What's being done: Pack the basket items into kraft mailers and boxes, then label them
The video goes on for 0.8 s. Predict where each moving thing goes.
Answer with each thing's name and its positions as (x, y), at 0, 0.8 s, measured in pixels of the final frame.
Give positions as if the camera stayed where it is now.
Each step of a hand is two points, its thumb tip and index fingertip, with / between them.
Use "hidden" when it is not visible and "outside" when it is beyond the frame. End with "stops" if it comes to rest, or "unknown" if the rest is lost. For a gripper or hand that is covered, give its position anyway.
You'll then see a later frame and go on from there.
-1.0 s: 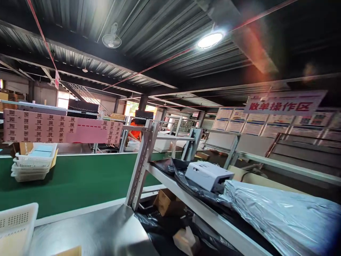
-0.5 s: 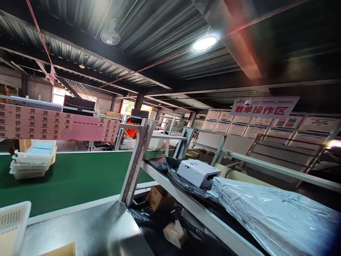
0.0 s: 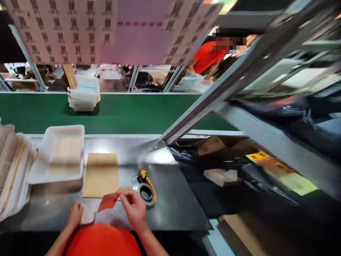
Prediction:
white shipping label: (108, 202) (99, 186)
label backing paper: (87, 214) (96, 223)
left hand: (80, 205)/(84, 210) (96, 213)/(98, 215)
right hand: (118, 195)/(118, 197) (105, 178)/(104, 176)

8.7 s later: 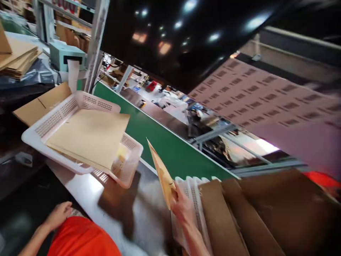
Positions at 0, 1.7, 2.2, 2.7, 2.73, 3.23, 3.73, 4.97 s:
kraft bubble mailer with white flap: (162, 174) (150, 192) stops
small kraft envelope printed 'beauty': hidden (111, 181) (113, 186) (114, 192) stops
white printed card: hidden (106, 201) (105, 208) (103, 217) (102, 218) (91, 201) (86, 185) hidden
white packet with round beige puff: hidden (126, 150) (154, 205) (118, 219) (117, 219) (105, 220) (97, 200) (127, 212)
left hand: (71, 209)/(70, 207) (101, 194)/(97, 191) unknown
right hand: (172, 189)/(169, 181) (132, 151)/(133, 151) (162, 213)/(158, 212) (129, 215)/(124, 215) (129, 217)/(122, 216) (118, 235)/(114, 230) unknown

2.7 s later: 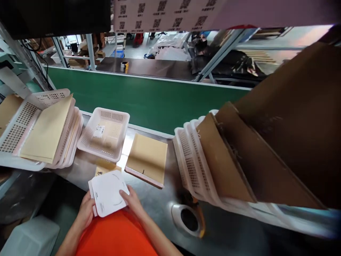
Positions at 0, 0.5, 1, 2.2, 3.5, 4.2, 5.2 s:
small kraft envelope printed 'beauty': (107, 169) (107, 169) (107, 169) (107, 169) (153, 177) (140, 174) (141, 173)
white printed card: (92, 196) (81, 187) (77, 175) hidden hidden hidden hidden
white packet with round beige puff: (109, 193) (93, 197) (89, 183) (126, 183) (169, 209) (155, 211) (150, 211)
left hand: (100, 202)/(101, 189) (85, 188)/(92, 186) (84, 180)/(87, 178) (128, 195)/(127, 202) (141, 182)/(143, 183) (129, 187)/(129, 188) (133, 187)/(130, 189)
right hand: (120, 187)/(119, 188) (101, 206)/(102, 202) unknown

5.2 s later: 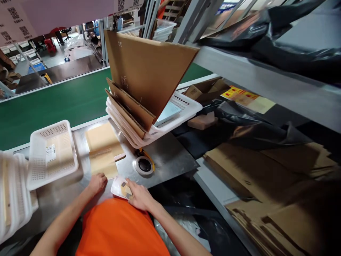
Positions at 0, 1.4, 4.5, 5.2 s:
left hand: (105, 180)/(105, 183) (106, 179)/(107, 181) (113, 177)/(113, 179) (112, 176)/(113, 178)
right hand: (130, 201)/(125, 178) (130, 201)/(124, 178) (136, 200)/(123, 181) (132, 193)/(118, 179)

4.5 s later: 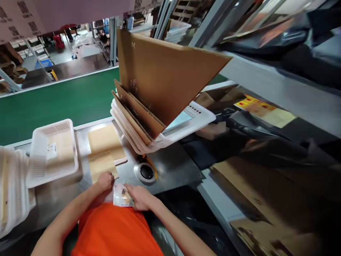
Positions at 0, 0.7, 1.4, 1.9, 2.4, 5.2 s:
small kraft envelope printed 'beauty': (103, 167) (99, 168) (102, 168) (101, 166) (97, 173) (90, 205)
white packet with round beige puff: (123, 196) (120, 194) (118, 194) (115, 192) hidden hidden
left hand: (112, 181)/(112, 183) (111, 181)/(113, 182) (109, 182)/(111, 183) (97, 180)/(99, 179) (101, 184)/(102, 187) (74, 204)/(77, 205)
right hand: (136, 209)/(123, 187) (131, 200)/(118, 185) (130, 200)/(116, 186) (129, 199)/(115, 184) unknown

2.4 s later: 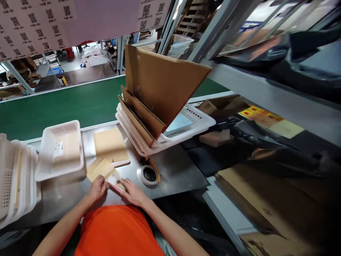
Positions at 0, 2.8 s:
small kraft envelope printed 'beauty': (101, 171) (95, 197)
left hand: (105, 182)/(106, 185) (81, 194)/(82, 197)

